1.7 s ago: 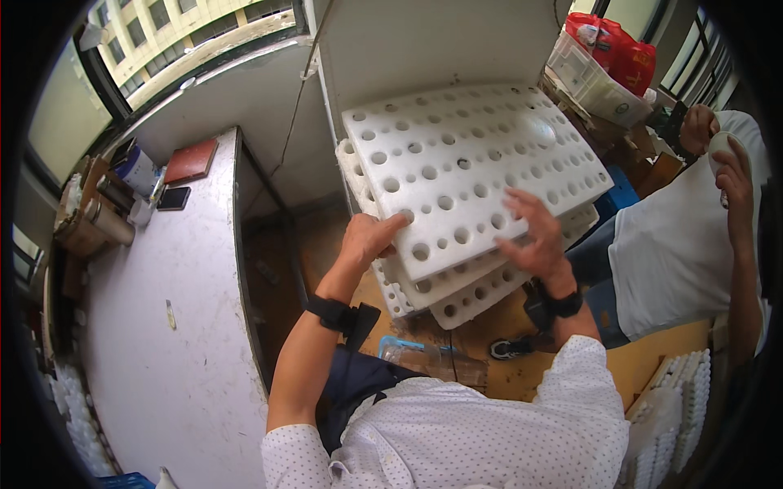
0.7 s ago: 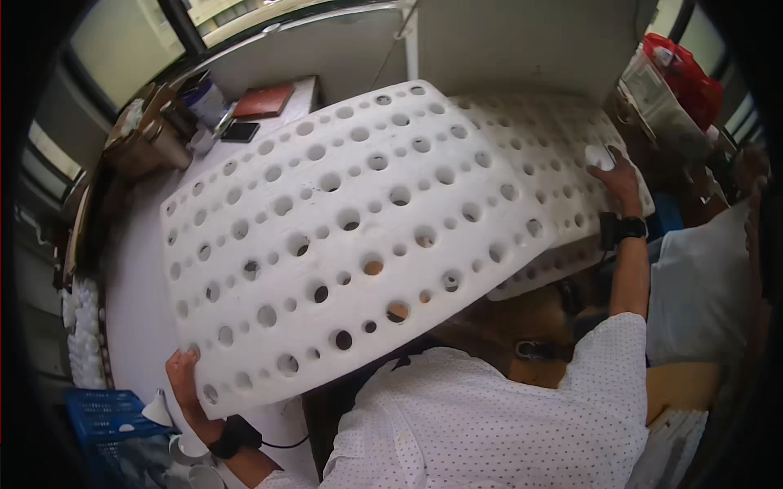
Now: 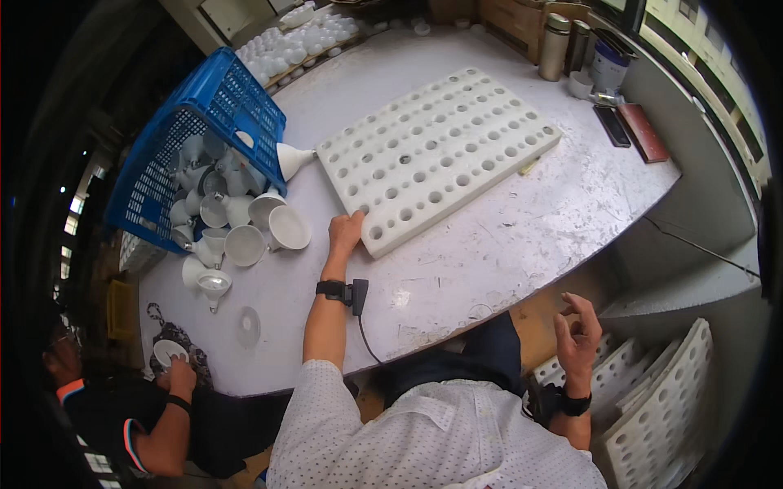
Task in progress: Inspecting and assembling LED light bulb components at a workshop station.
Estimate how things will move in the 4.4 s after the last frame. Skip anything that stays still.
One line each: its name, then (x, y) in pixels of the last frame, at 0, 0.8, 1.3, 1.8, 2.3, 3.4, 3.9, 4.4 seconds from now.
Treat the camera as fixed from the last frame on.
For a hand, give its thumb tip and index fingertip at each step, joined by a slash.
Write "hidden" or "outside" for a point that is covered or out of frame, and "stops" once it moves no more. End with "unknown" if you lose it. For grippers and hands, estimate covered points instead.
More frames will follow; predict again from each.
open white LED bulb housing: (214, 287) (214, 287) (214, 287) (214, 287) (225, 277) (442, 374) (441, 395) (443, 394)
thin metal scraping tool: hidden hidden hidden hidden hidden (473, 351) (458, 359) (460, 359)
left hand: (362, 209)/(361, 223) (287, 248)/(272, 228) (318, 172)/(314, 167) (287, 179)/(287, 164) (231, 294)/(218, 288) (437, 413)/(431, 357) (427, 423)/(435, 368) (428, 423)/(438, 366)
right hand: (559, 318)/(571, 296) (517, 227)/(504, 217) (511, 225)/(505, 220) (508, 226)/(508, 225) (516, 223)/(509, 213) (463, 350)/(456, 340) (474, 369)/(465, 358) (482, 361)/(471, 356)

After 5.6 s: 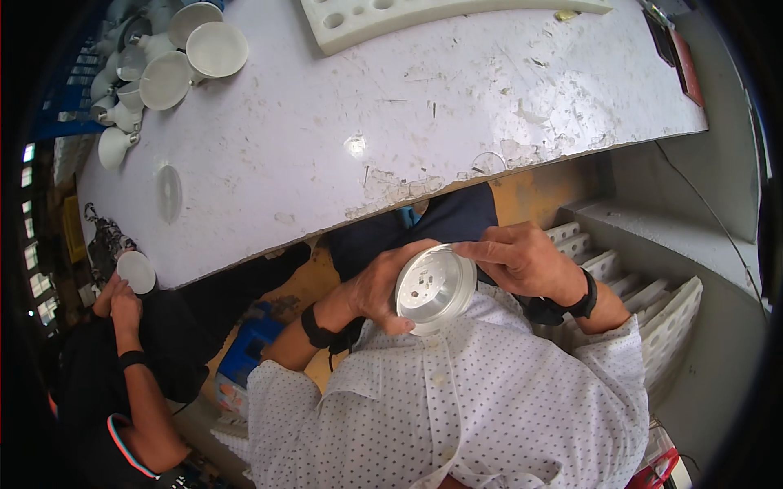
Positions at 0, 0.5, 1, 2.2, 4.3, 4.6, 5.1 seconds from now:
open white LED bulb housing: (434, 289) (438, 284) (451, 301) (452, 286) (409, 249) (409, 248) (387, 263)
thin metal scraping tool: (453, 246) (468, 241) (466, 261) (465, 240) (405, 208) (399, 202) (413, 211)
left hand: (412, 325)/(439, 244) (413, 297)/(439, 232) (424, 309)/(460, 254) (430, 281)/(470, 242) (386, 237)/(394, 200) (393, 245)/(388, 197) (355, 245)/(381, 216)
right hand: (477, 258)/(457, 248) (503, 252)/(481, 239) (502, 285)/(474, 260) (475, 259)/(476, 235) (397, 217)/(401, 207) (396, 216)/(394, 208) (438, 215)/(433, 217)

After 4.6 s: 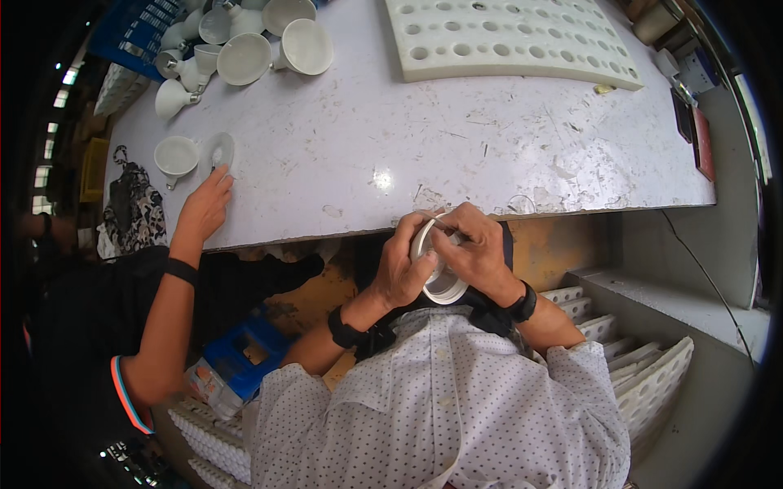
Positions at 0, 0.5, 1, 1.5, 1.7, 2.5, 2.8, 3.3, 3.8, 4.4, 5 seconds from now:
open white LED bulb housing: (442, 263) (416, 276) (364, 268) (367, 275) (376, 281) (408, 306) (413, 308) (421, 310) (421, 302) (403, 273) (385, 294)
thin metal scraping tool: (443, 220) (453, 230) (388, 223) (386, 229) (394, 240) (416, 268) (424, 269) (419, 277) (438, 263) (435, 224) (427, 238)
left hand: (431, 255)/(433, 214) (394, 251)/(420, 232) (334, 235)/(369, 219) (347, 248)/(377, 231) (360, 260)/(388, 240) (394, 286)/(405, 267) (405, 283)/(410, 267) (413, 282)/(420, 269) (410, 273)/(417, 260) (375, 278)/(390, 228) (357, 297)/(384, 256)
right hand: (437, 232)/(437, 225) (475, 237)/(469, 240) (408, 219)/(400, 224) (412, 231)/(400, 229) (414, 242)/(401, 238) (439, 270)/(426, 262) (450, 276)/(433, 264) (456, 287)/(433, 267) (444, 275)/(445, 265) (437, 248)/(437, 244) (448, 250)/(433, 240)

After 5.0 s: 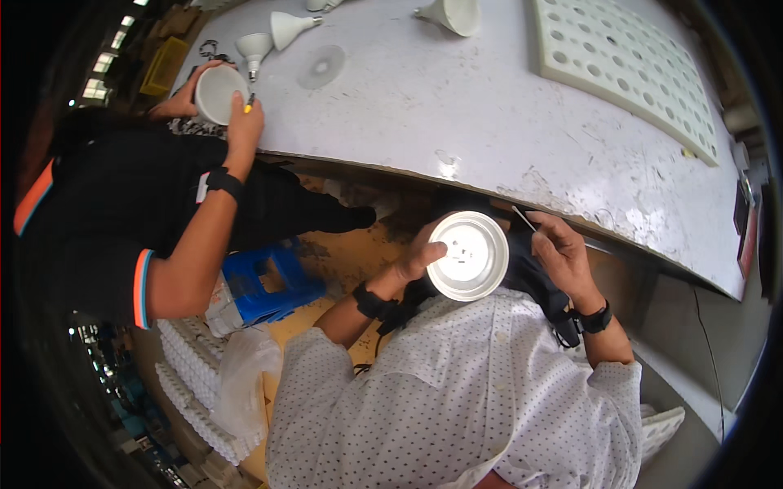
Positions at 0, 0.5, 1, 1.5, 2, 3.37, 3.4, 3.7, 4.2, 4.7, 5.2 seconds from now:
open white LED bulb housing: (466, 256) (483, 272) (487, 267) (483, 275) (481, 281) (484, 287) (484, 286) (487, 283) (489, 288) (487, 285) (492, 275)
thin metal scraping tool: (524, 219) (517, 258) (512, 257) (508, 260) (514, 261) (505, 259) (505, 259) (513, 265) (511, 261) (508, 257) (515, 264)
left hand: (444, 246)/(474, 222) (470, 285)/(490, 238) (476, 283)/(492, 237) (473, 286)/(494, 242) (470, 286)/(493, 250) (472, 284)/(496, 260) (472, 284)/(497, 260) (479, 277)/(498, 258) (479, 290)/(504, 264) (483, 275)/(502, 269) (479, 274)/(503, 254)
right hand: (538, 236)/(528, 223) (540, 281)/(530, 258) (535, 282)/(525, 259) (532, 289)/(521, 261) (538, 287)/(527, 259) (529, 289)/(514, 259) (530, 288)/(515, 259) (534, 286)/(524, 265) (535, 288)/(523, 261) (532, 280)/(518, 256) (535, 281)/(525, 264)

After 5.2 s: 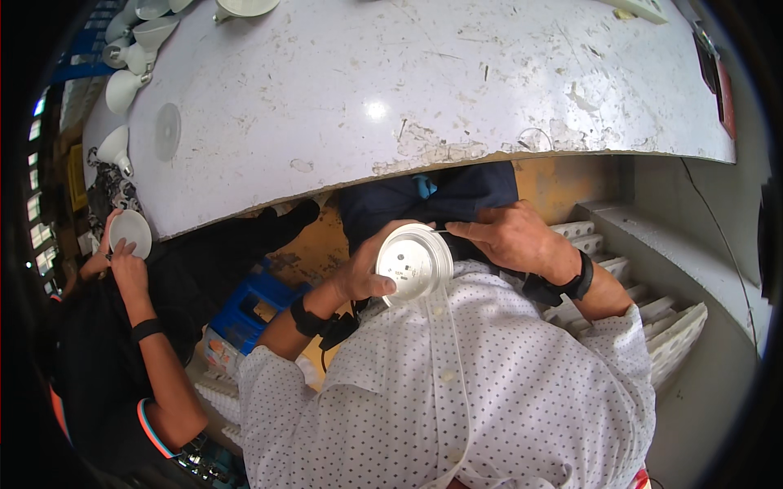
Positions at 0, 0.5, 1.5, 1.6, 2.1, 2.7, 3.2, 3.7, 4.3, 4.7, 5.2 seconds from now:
open white LED bulb housing: (414, 263) (421, 265) (425, 257) (424, 256) (420, 252) (427, 253) (425, 246) (429, 251) (432, 249) (436, 245) (435, 240)
thin metal scraping tool: (440, 230) (429, 223) (428, 217) (424, 215) (440, 216) (429, 212) (446, 211) (435, 211) (455, 215) (443, 204) (463, 214)
left hand: (391, 279)/(423, 225) (405, 272)/(433, 231) (408, 267)/(427, 220) (407, 264)/(430, 222) (407, 278)/(416, 211) (408, 262)/(430, 216) (410, 265)/(421, 209) (405, 247)/(438, 225) (421, 266)/(431, 210) (417, 246)/(444, 217) (416, 239)/(435, 204)
right hand: (473, 238)/(453, 225) (472, 235)/(441, 219) (457, 224)/(440, 213) (453, 224)/(436, 214) (465, 221)/(451, 212) (454, 219)/(437, 209) (474, 219)/(457, 206) (460, 219)/(444, 205) (484, 224)/(468, 210) (471, 218)/(457, 202) (497, 224)/(478, 210)

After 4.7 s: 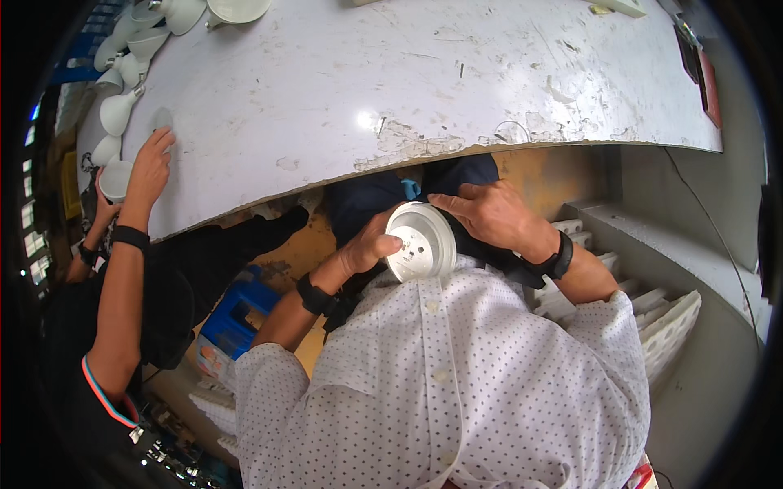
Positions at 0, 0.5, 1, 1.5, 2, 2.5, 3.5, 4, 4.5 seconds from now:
thin metal scraping tool: (426, 202) (446, 212) (460, 210) (457, 215) (453, 218) (450, 206) (446, 202) (459, 227) (454, 209)
left hand: (400, 242)/(427, 215) (399, 235)/(418, 203) (417, 244)/(444, 208) (417, 235)/(446, 214) (418, 251)/(433, 201) (411, 231)/(437, 210) (408, 234)/(436, 212) (415, 238)/(432, 203) (426, 241)/(438, 209)
right hand: (454, 214)/(439, 199) (480, 221)/(461, 208) (492, 225)/(472, 205) (475, 231)/(469, 209) (471, 235)/(466, 217) (468, 221)/(464, 203) (454, 214)/(458, 202) (468, 235)/(477, 233) (462, 218)/(468, 206)

